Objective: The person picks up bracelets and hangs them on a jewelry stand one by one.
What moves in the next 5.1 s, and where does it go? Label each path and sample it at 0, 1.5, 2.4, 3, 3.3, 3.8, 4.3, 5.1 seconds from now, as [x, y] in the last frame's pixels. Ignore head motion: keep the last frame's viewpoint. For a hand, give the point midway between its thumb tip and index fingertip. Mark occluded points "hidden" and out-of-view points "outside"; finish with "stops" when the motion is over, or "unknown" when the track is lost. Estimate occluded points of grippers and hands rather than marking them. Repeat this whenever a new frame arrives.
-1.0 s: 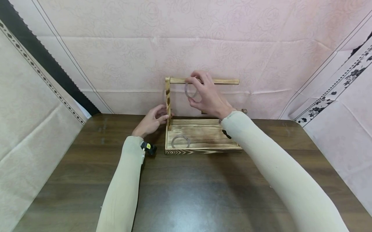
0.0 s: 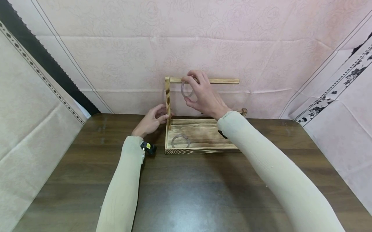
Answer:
right hand: [182, 89] [192, 103] [188, 125] [184, 134] [183, 137] [180, 138] [178, 140] [178, 143]

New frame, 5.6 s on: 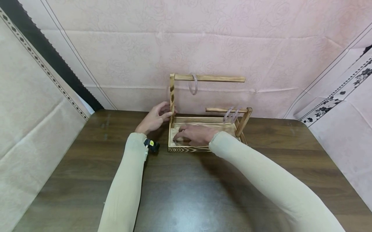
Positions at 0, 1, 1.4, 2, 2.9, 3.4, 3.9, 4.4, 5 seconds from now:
translucent pale pink bangle: [184, 139] [183, 137] [183, 135] [186, 134] [189, 132] [192, 130] [195, 128] [197, 125] [203, 120]
right hand: [178, 143] [179, 141] [179, 139] [182, 138] [184, 138] [186, 136] [190, 132] [193, 130] [199, 123]

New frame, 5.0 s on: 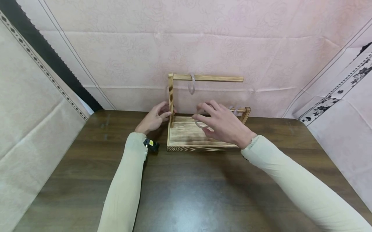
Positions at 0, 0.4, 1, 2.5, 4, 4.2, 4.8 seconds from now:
translucent pale pink bangle: [202, 119] [205, 116] [211, 111] [226, 97] [240, 90] [238, 89] [233, 88]
right hand: [197, 122] [200, 119] [204, 113] [217, 98] [232, 88] [230, 88] [224, 88]

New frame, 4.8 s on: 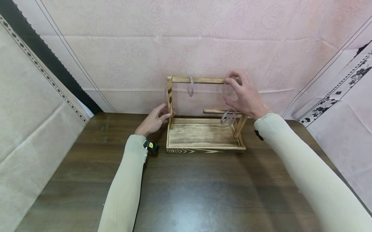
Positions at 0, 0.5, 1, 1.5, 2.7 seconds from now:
translucent pale pink bangle: [231, 90] [228, 90] [225, 89] [221, 90] hidden
right hand: [223, 90] [220, 89] [218, 89] [213, 89] unknown

